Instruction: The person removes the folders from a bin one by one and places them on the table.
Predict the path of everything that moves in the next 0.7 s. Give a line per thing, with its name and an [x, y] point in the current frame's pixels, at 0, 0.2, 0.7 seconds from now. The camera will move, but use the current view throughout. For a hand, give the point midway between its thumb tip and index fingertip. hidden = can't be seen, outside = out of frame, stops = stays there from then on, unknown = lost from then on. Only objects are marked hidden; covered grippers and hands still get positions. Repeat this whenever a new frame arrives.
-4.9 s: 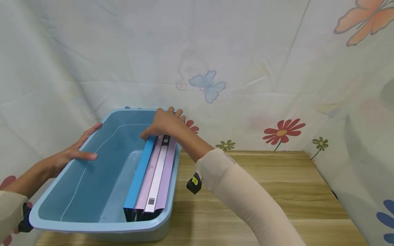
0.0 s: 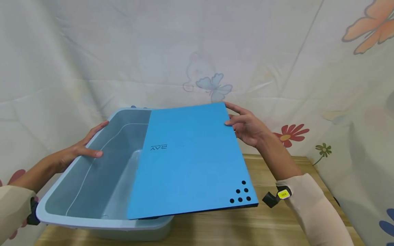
blue folder: [190, 161] [197, 162] [217, 161]
right hand: [222, 112] [227, 114] [242, 117]

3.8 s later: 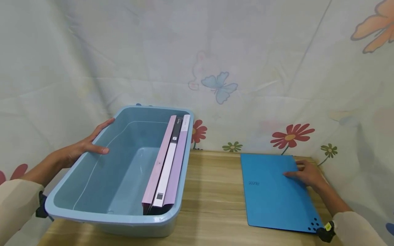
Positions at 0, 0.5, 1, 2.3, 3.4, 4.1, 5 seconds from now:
blue folder: [276, 191] [285, 190] [285, 194] [299, 194] [316, 190] stops
right hand: [287, 166] [287, 167] [264, 173] [278, 175] [267, 151] [247, 140] [219, 131]

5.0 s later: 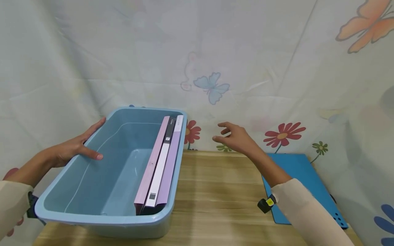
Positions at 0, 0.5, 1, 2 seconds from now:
right hand: [212, 131] [200, 127] [184, 120] [166, 117]

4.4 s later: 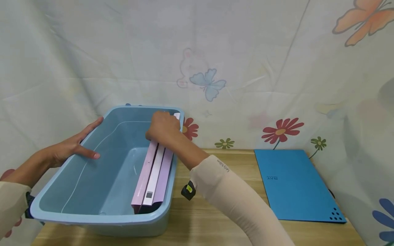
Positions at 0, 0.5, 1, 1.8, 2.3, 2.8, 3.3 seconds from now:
pink folder: [148, 161] [146, 163] [142, 162] [134, 165] [129, 162] [136, 160] [148, 154]
right hand: [152, 132] [152, 119] [146, 112] [150, 114] [159, 109] [170, 108] [181, 105]

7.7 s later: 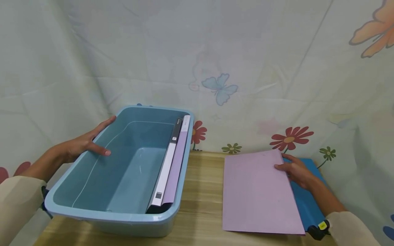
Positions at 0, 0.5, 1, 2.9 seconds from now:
pink folder: [258, 193] [268, 192] [279, 193] [290, 193]
right hand: [272, 158] [282, 166] [294, 168] [304, 168]

